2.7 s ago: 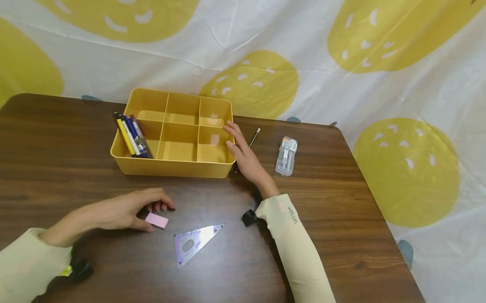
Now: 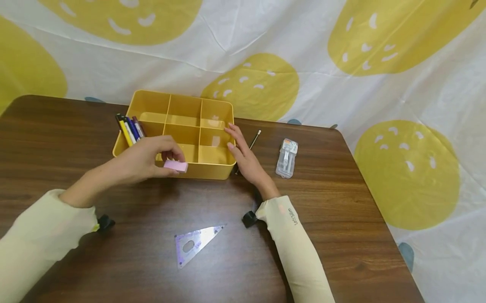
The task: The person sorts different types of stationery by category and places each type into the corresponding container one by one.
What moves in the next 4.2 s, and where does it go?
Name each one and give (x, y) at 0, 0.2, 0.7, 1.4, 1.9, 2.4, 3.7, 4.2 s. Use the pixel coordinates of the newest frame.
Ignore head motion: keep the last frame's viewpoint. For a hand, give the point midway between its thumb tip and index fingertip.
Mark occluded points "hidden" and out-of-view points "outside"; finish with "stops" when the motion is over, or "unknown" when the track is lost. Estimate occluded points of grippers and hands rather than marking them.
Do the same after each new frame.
pink eraser: (175, 166) (177, 161) (183, 148) (185, 146) (187, 144) (188, 144) (185, 157) (182, 156)
left hand: (186, 167) (187, 162) (192, 150) (195, 147) stops

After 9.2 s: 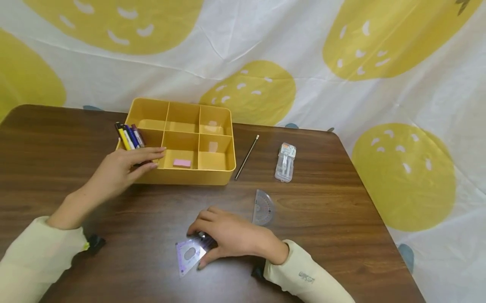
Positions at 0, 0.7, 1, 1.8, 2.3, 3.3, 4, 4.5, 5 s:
clear purple triangle ruler: (194, 250) (192, 254) (191, 257) (191, 260) (191, 259) (192, 258) (192, 251) (196, 241) (199, 233)
right hand: (199, 246) (194, 254) (190, 256) (192, 257) (191, 260) (195, 259) (196, 250) (199, 239) (199, 229)

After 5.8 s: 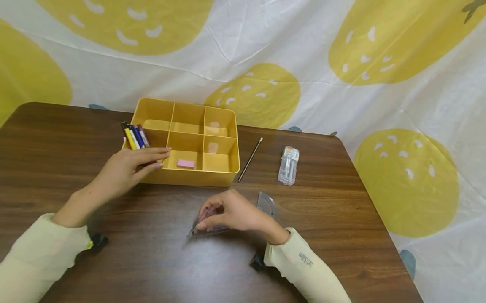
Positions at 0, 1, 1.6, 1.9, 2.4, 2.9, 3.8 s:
clear purple triangle ruler: (208, 223) (213, 202) (214, 191) (219, 183) (226, 166) (225, 153) hidden
right hand: (205, 220) (208, 194) (214, 180) (218, 173) (224, 158) (224, 145) unknown

